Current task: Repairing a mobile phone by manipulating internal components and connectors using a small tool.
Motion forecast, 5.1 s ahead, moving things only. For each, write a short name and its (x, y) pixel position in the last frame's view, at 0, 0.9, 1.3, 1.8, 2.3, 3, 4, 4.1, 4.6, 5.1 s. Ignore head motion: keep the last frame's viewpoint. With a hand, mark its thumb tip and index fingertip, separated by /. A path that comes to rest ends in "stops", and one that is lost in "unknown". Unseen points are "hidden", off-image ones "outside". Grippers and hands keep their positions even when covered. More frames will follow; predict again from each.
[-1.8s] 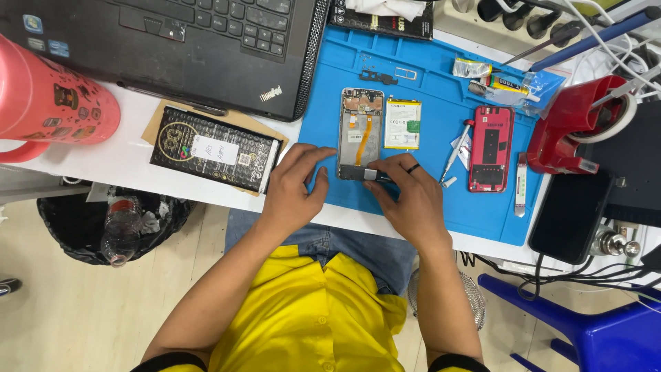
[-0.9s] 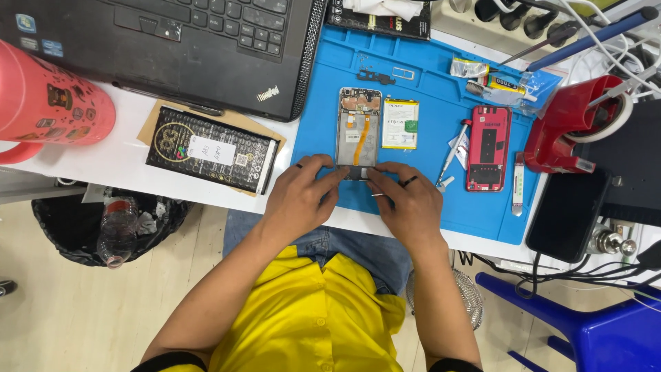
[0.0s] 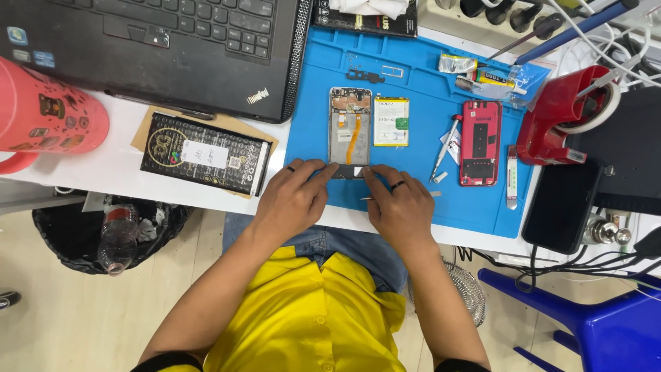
silver tweezers: (401, 196) (403, 198) (407, 200) (410, 193) (418, 147) (429, 84) (432, 102) stops
left hand: (322, 180)/(337, 169) (327, 183)/(343, 171) (316, 184)/(337, 171) (330, 181)/(350, 172) (323, 181)/(342, 164) (318, 169)/(333, 151) (317, 169)/(330, 151) (319, 170)/(330, 151) (337, 171)/(333, 130) (327, 162)/(308, 116)
right hand: (380, 189)/(364, 173) (378, 192)/(362, 172) (381, 193)/(358, 176) (389, 191)/(369, 173) (419, 144)/(406, 126) (422, 87)/(430, 80) (386, 111)/(380, 103) (383, 133)/(378, 123) (353, 170)/(373, 141) (360, 165)/(363, 136)

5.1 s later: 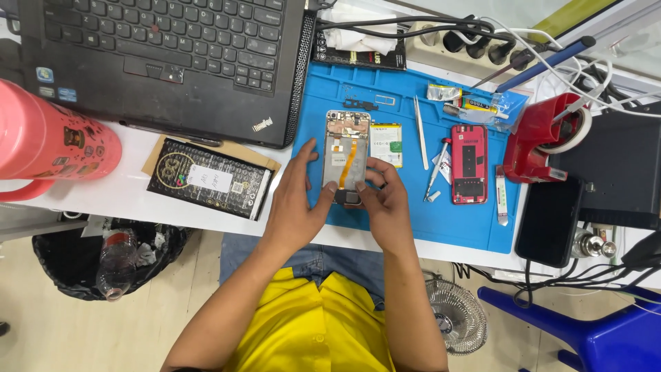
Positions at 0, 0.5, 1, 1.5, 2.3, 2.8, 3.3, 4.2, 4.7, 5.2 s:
opened phone chassis with orange ribbon cable: (346, 157) (359, 190) (371, 211) (371, 204) (341, 172) (338, 174) (340, 156) stops
black phone speaker module: (345, 197) (352, 226) (362, 248) (361, 247) (346, 212) (348, 209) (347, 190) stops
silver screwdriver with red cap: (437, 169) (437, 169) (437, 169) (437, 169) (437, 169) (443, 156) (444, 121) (363, 66) (392, 91) (374, 115)
left hand: (328, 183)/(310, 141) (357, 187)/(362, 182) (366, 210)/(374, 200) (365, 213)/(367, 173) (337, 208)/(341, 182) (341, 217)/(343, 192) (341, 202)/(343, 173) (340, 204)/(337, 170) (327, 175)/(324, 154) (311, 166)/(316, 154)
right hand: (358, 186)/(360, 159) (375, 212)/(377, 196) (379, 224)/(384, 226) (378, 219)/(380, 216) (350, 189)/(358, 172) (434, 164)/(454, 140) (445, 130)/(467, 98) (361, 69)/(381, 44) (391, 90)/(423, 63) (373, 120)/(401, 88)

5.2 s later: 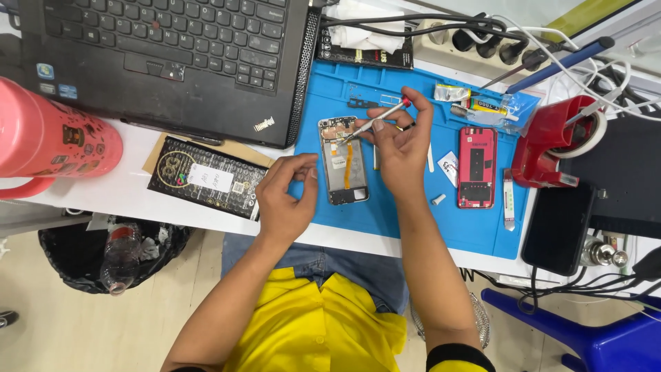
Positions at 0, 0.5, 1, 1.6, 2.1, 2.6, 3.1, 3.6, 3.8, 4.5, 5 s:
silver screwdriver with red cap: (377, 119) (355, 134) (362, 140) (372, 169) (379, 175) (383, 186) (389, 194) (382, 198) (393, 198) (400, 197) (402, 196)
white phone battery with yellow edges: (377, 155) hidden hidden (389, 143) stops
left hand: (311, 169)/(316, 156) (312, 175)/(317, 165) (312, 173)/(318, 165) (312, 173)/(318, 165) (336, 175)/(338, 167) (336, 178)/(339, 175) (333, 178)/(334, 177) (340, 182)/(339, 179) (350, 185)/(353, 184) (362, 188)/(365, 186) (359, 192)/(367, 187)
right hand: (376, 122)/(406, 89) (358, 133)/(372, 97) (366, 142)/(385, 108) (372, 168)/(395, 165) (384, 175)/(412, 173) (386, 186)/(415, 184) (392, 195)/(425, 193) (383, 197)/(417, 189) (392, 199)/(428, 190) (402, 196)/(430, 185) (401, 196)/(428, 185)

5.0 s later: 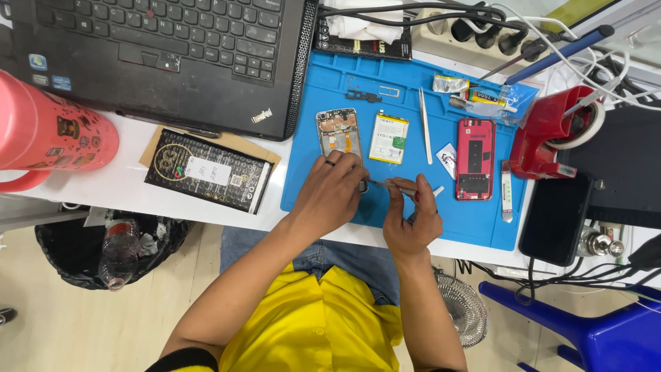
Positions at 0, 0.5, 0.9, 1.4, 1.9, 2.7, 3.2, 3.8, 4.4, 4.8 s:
silver screwdriver with red cap: (399, 187) (400, 185) (404, 187) (400, 187) (397, 187) (389, 184) (384, 180) (382, 175) (380, 175) (377, 171)
left hand: (356, 184)/(364, 179) (356, 182)/(363, 176) (363, 182)/(365, 179) (365, 182)/(365, 180) (357, 186)/(362, 179) (341, 188)/(349, 181) (332, 199)/(337, 191) (330, 197)/(336, 186) stops
right hand: (398, 188)/(425, 177) (408, 185)/(441, 171) (412, 187)/(446, 173) (400, 189)/(433, 176) (394, 187)/(421, 174) (386, 188)/(403, 167) (372, 179)/(388, 162) (368, 175)/(380, 155) (365, 173)/(375, 153) (372, 175)/(372, 150)

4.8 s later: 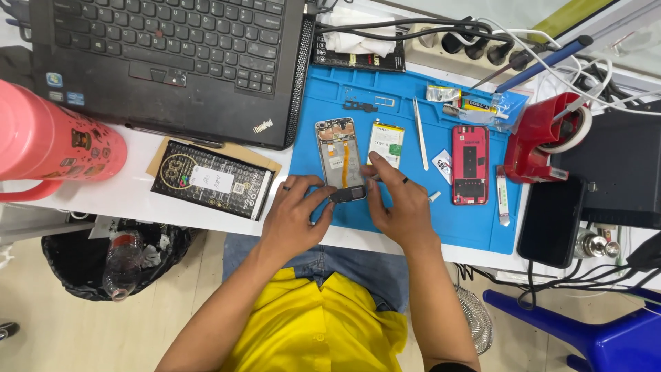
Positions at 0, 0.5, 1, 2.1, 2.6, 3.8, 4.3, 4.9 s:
silver screwdriver with red cap: (376, 177) (376, 176) (389, 74) (397, 148) (409, 159) (399, 182) (398, 182) (400, 196)
left hand: (330, 203)/(336, 190) (330, 202)/(336, 190) (330, 201)/(333, 186) (356, 172)/(356, 157) (352, 174)/(355, 172) (354, 177)/(351, 181) (354, 178)/(352, 183) (366, 193)/(367, 191)
right hand: (371, 180)/(370, 157) (370, 178)/(373, 155) (393, 64)/(415, 38) (401, 136)/(423, 116) (416, 147)/(451, 127) (391, 181)/(438, 160) (390, 181)/(435, 162) (393, 196)/(426, 179)

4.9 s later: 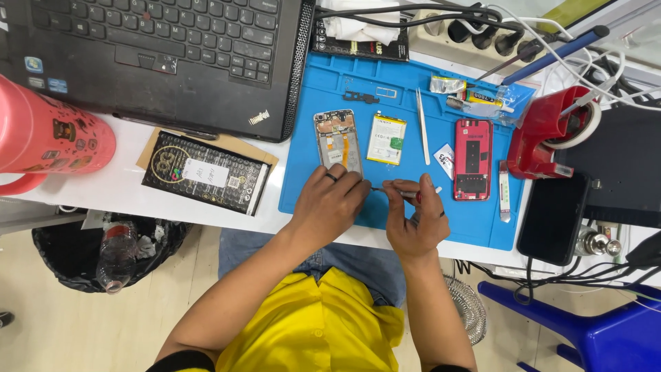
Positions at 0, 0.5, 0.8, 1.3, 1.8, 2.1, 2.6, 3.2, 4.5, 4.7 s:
silver screwdriver with red cap: (401, 192) (394, 195) (393, 196) (379, 187) (379, 186) (379, 185) (382, 185) (382, 186) (413, 201) (410, 201)
left hand: (365, 188)/(366, 187) (355, 200)/(362, 191) (350, 197)/(358, 188) (320, 196)/(333, 189) (318, 194)/(331, 187) (316, 193)/(331, 186) (318, 193)/(332, 188) (318, 193)/(332, 189) (355, 196)/(360, 193) (355, 194)/(359, 193)
right hand: (393, 192)/(428, 176) (386, 191)/(414, 179) (384, 192)/(409, 181) (375, 191)/(377, 166) (368, 190)/(375, 168) (370, 188)/(372, 164) (368, 189)/(379, 164) (376, 190)/(378, 169) (414, 199)/(471, 179) (407, 199)/(463, 179)

